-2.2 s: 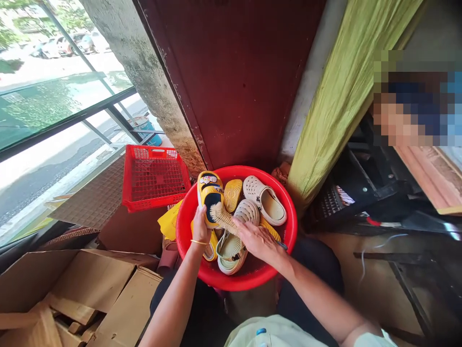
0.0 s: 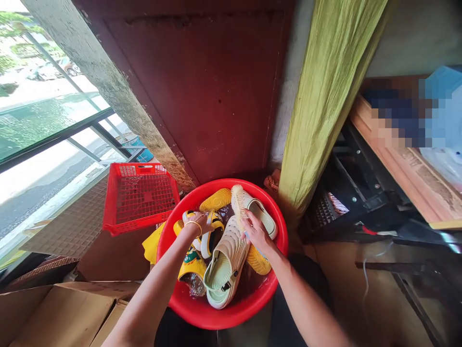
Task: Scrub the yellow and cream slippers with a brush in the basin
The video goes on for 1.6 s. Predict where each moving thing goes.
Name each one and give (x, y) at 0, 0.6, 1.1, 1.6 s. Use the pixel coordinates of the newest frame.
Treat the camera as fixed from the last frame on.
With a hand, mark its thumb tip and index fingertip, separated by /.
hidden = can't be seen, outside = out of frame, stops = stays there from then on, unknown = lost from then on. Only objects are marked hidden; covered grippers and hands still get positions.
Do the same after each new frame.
small yellow slipper: (216, 200) (216, 200) (213, 196) (205, 215)
left hand: (215, 221)/(207, 222) (215, 208)/(213, 194) (212, 207)/(208, 190) (211, 216)/(210, 211)

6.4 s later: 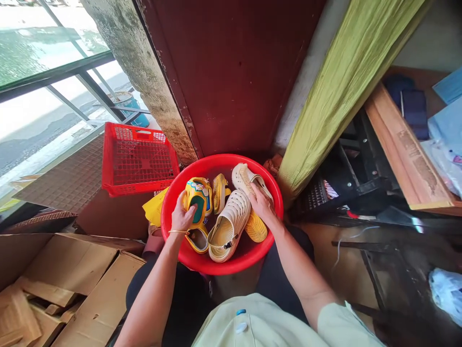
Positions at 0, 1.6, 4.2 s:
wooden scrub brush: (247, 181) (242, 203) (235, 182)
yellow slipper with teal insole: (256, 227) (256, 227) (222, 205)
right hand: (252, 196)/(251, 184) (244, 227)/(250, 203) (244, 199)/(238, 187)

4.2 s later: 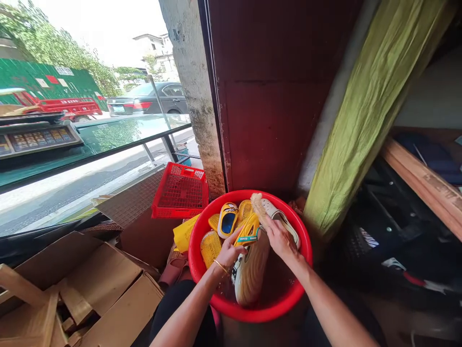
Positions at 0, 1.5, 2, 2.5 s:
wooden scrub brush: (261, 211) (256, 216) (238, 238) (251, 233)
yellow slipper with teal insole: (248, 229) hidden (219, 217) (244, 227)
right hand: (269, 229)/(263, 216) (267, 238)/(257, 223) (255, 261)/(244, 244) (256, 244)/(249, 234)

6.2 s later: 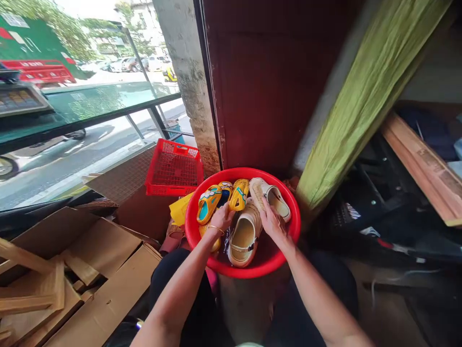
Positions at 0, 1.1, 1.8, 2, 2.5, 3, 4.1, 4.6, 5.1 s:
wooden scrub brush: (258, 198) (235, 205) (255, 204) (251, 205) (276, 194) (259, 187) (250, 197) (269, 189) (263, 191)
yellow slipper with teal insole: (212, 237) (233, 222) (203, 197) (208, 205) (213, 208) stops
cream ribbed clog: (245, 234) (245, 234) (245, 234) (245, 234) (251, 225) (240, 204) (232, 206) (238, 217) (232, 200)
left hand: (234, 215)/(234, 208) (230, 209)/(230, 210) (199, 202)/(194, 194) (203, 207)/(199, 199) (234, 211)/(235, 216) (241, 219)/(238, 204) (221, 204)/(231, 206) (227, 214)/(233, 216) (221, 204)/(228, 204)
right hand: (262, 214)/(260, 200) (254, 218)/(248, 204) (252, 223)/(261, 202) (253, 229)/(259, 205) (266, 214)/(275, 195) (259, 211)/(259, 197) (255, 217)/(252, 204) (271, 206)/(268, 195) (268, 211)/(264, 197)

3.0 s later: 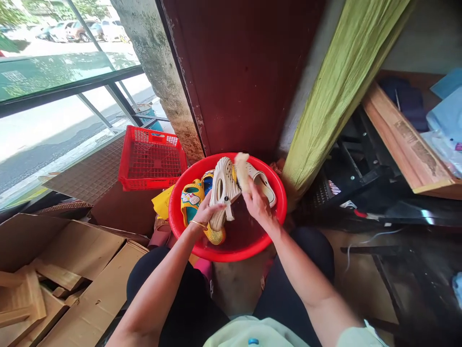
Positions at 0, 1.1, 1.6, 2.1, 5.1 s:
wooden scrub brush: (243, 172) (233, 183) (253, 172) (246, 175) hidden
cream ribbed clog: (222, 191) (215, 194) (222, 204) (214, 187) (192, 185)
left hand: (225, 206)/(222, 191) (202, 192)/(214, 193) (209, 203)/(218, 203) (202, 192)/(211, 192) (191, 183)/(182, 183)
right hand: (243, 195)/(243, 181) (240, 202)/(236, 189) (256, 190)/(252, 179) (252, 195)/(248, 181) unknown

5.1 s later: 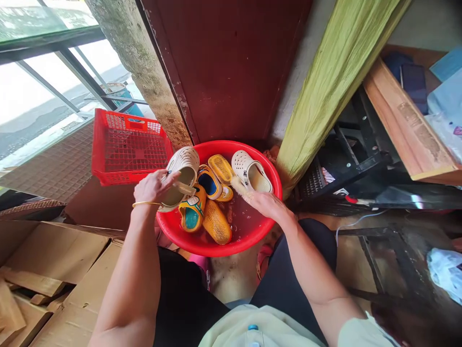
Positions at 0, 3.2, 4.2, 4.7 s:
wooden scrub brush: hidden (218, 199) (235, 179) (226, 173)
cream ribbed clog: (178, 177) (191, 178) stops
cream perforated clog: (251, 173) (228, 182) (219, 186) (213, 200)
left hand: (177, 175)/(167, 175) (218, 213)/(202, 193) (219, 198)/(212, 185) (199, 210)/(204, 195)

